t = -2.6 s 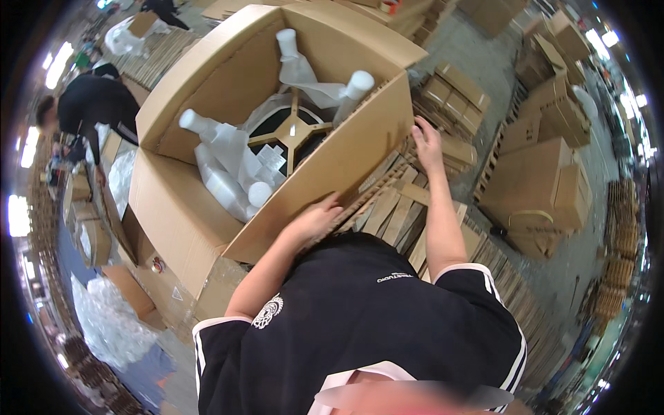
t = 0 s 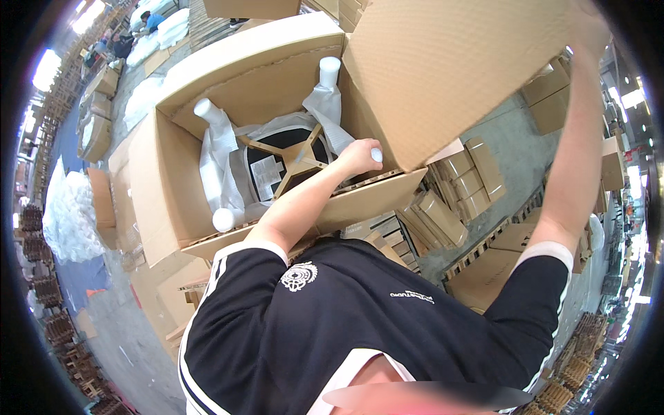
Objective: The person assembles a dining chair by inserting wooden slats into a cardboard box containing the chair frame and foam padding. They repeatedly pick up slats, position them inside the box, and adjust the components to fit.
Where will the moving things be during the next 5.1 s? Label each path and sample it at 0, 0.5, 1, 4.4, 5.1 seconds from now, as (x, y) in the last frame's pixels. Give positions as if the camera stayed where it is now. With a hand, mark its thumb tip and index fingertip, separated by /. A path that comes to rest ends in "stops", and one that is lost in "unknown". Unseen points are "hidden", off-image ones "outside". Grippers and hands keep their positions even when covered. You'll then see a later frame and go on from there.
foam-wrapped chair: (290, 161) (285, 157) (292, 205) stops
flat cardboard sheet: hidden (433, 34) (375, 167) stops
cardboard corner protector: hidden hidden hidden (217, 302) (211, 320)
left hand: (380, 166)/(380, 151) (378, 164)/(374, 150) (235, 287)/(238, 271) (267, 311)/(268, 311) (238, 322)/(242, 318)

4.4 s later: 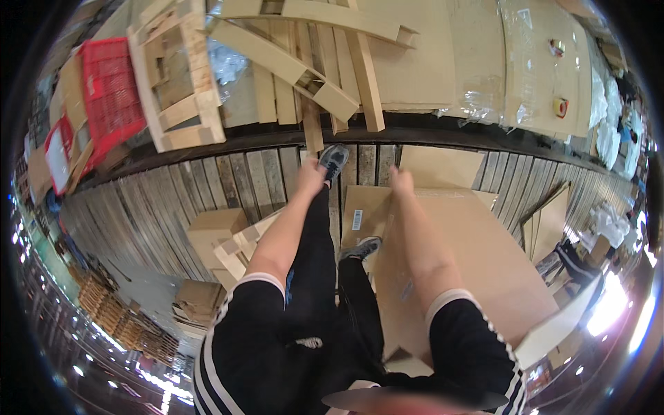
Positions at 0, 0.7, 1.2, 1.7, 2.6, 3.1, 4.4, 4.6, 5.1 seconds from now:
cardboard corner protector: (365, 73) (352, 78) (476, 17) hidden (492, 379) (466, 406) outside outside outside
cardboard corner protector: hidden hidden (435, 7) outside (492, 396) outside stops
cardboard corner protector: hidden hidden (397, 24) (554, 316) (511, 353) (507, 370) stops
cardboard corner protector: (310, 109) (329, 136) (394, 19) (558, 370) (508, 363) (505, 378) stops
left hand: (325, 174)/(323, 169) (330, 137)/(330, 135) (466, 113)/(469, 117) outside (410, 409)/(427, 389) outside/(492, 411) (454, 378)/(471, 367) (453, 377)/(471, 366) (462, 395)/(475, 396)
right hand: (390, 165)/(397, 171) (360, 123)/(352, 127) (498, 105)/(475, 101) outside (429, 407)/(432, 391) (427, 399)/(444, 394) outside outside outside

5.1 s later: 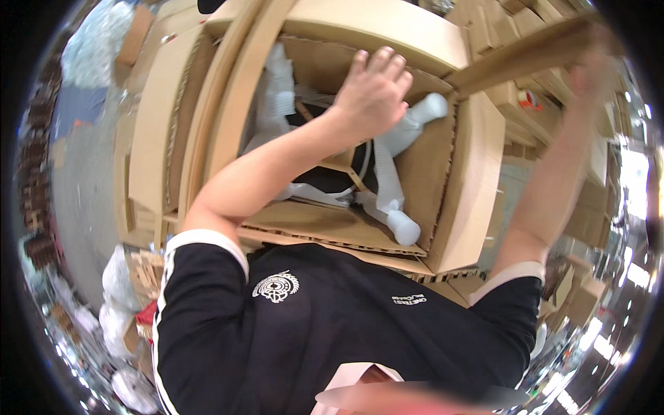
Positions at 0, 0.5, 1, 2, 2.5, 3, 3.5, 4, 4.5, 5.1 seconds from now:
cardboard corner protector: (241, 93) (235, 121) (533, 326) (528, 321) (492, 328) hidden hidden hidden hidden hidden
cardboard corner protector: (213, 93) (213, 93) (213, 93) (213, 93) (213, 93) (209, 131) (146, 179) (194, 75) (259, 132) (368, 194)
cardboard corner protector: (205, 99) (205, 99) (205, 99) (205, 99) (205, 99) (203, 138) (142, 192) (196, 82) (286, 138) (286, 172)
left hand: (399, 102)/(401, 71) (243, 147)/(228, 112) (537, 230)/(550, 213) (416, 235)/(431, 230) (305, 159)/(301, 127) (211, 175)/(193, 163) (167, 218)/(138, 198) (176, 198)/(151, 163) (186, 205)/(191, 156) (218, 257)/(202, 218)
right hand: (566, 33)/(568, 37) (486, 121)/(504, 115) (535, 302)/(569, 267) (441, 277)/(477, 256) (510, 326)/(544, 303) (444, 231)/(463, 208) (246, 248)/(249, 226) (166, 175)/(187, 123) (280, 85)/(301, 85) (439, 166)/(422, 154)

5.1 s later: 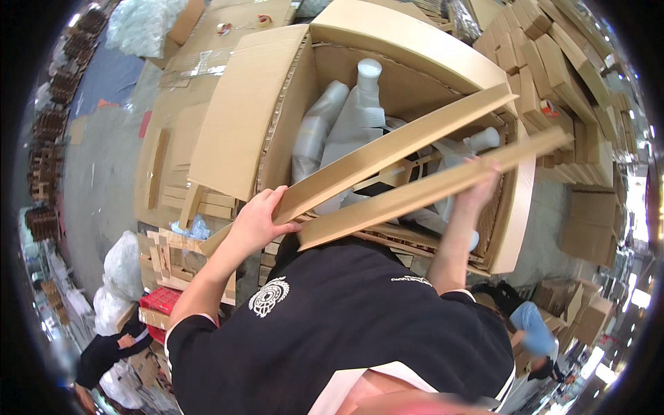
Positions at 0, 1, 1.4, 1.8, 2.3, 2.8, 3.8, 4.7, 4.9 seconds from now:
flat cardboard sheet: (290, 124) (288, 130) (299, 112) (305, 101) (300, 111) (295, 121) stops
cardboard corner protector: (436, 189) outside outside (313, 16) outside hidden hidden hidden hidden
cardboard corner protector: (379, 156) (372, 205) (372, 205) (372, 205) (372, 205) (372, 205) (357, 155) (123, 337) (135, 246)
left hand: (300, 229)/(288, 187) (320, 72)/(305, 62) (319, 65)/(312, 66) (326, 80)/(322, 79) (306, 98)/(283, 77) (301, 100)/(280, 83) (309, 156)/(335, 147) (53, 326)/(48, 267) unknown

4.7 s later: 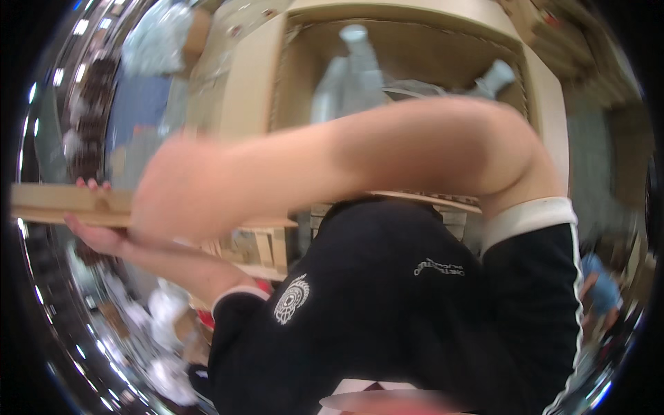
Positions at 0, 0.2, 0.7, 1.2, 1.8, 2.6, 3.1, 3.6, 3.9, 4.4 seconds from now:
large open cardboard box: (394, 93) (394, 93) (394, 93) (394, 93) (394, 93) (394, 93) (404, 103) (413, 85) (421, 96) (416, 95)
cardboard corner protector: (114, 207) (148, 156) (143, 116) (164, 85) (95, 110) hidden hidden hidden hidden hidden
left hand: (66, 212)/(78, 179) (43, 201)/(48, 178) (75, 116)/(59, 123) (141, 56)/(98, 56) (276, 140)/(253, 134) (294, 131)/(281, 107) (311, 147)/(313, 144) (338, 165)/(353, 149) (355, 171)/(388, 153) (363, 165)/(386, 143)
right hand: (195, 204)/(185, 194) (278, 91)/(276, 92) (300, 135)/(299, 133) (299, 142)/(306, 141) (144, 145)/(131, 70) (396, 87)/(402, 65) (443, 135)/(446, 134) (474, 146)/(476, 146) (454, 185)/(471, 201) (290, 311)/(288, 308)

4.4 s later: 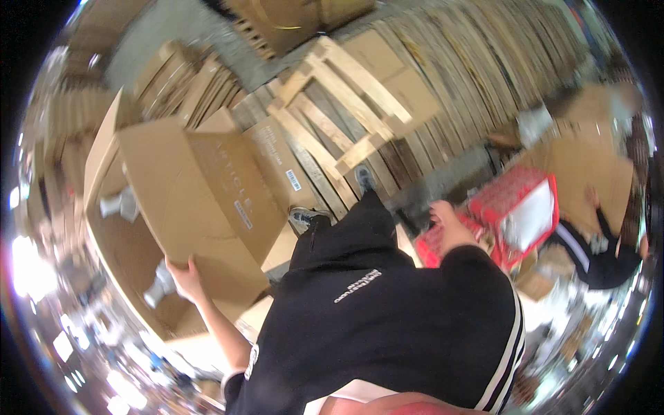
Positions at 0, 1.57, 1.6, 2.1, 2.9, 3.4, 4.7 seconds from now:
large open cardboard box: (182, 218) (182, 220) (178, 222) (202, 195) stops
folded rectangular cardboard tube: hidden (329, 317) (329, 317) (329, 317) (329, 317) (333, 311) (172, 380)
folded rectangular cardboard tube: hidden (319, 309) (319, 309) (319, 309) (310, 299) (322, 320) (48, 255)
folded rectangular cardboard tube: hidden (315, 319) (315, 319) (315, 319) (332, 312) (319, 337) (319, 337)
left hand: (189, 258)/(165, 256) (235, 308)/(238, 302) (238, 304)/(241, 298) (280, 299)/(277, 293) (343, 307)/(351, 315) (324, 296)/(326, 284) (205, 365)/(198, 354)
right hand: (429, 204)/(431, 206) (161, 322)/(169, 322) (169, 331)/(175, 330) (273, 288)/(270, 287) (303, 290)/(292, 293) (314, 295)/(312, 290) (92, 236)/(82, 236)

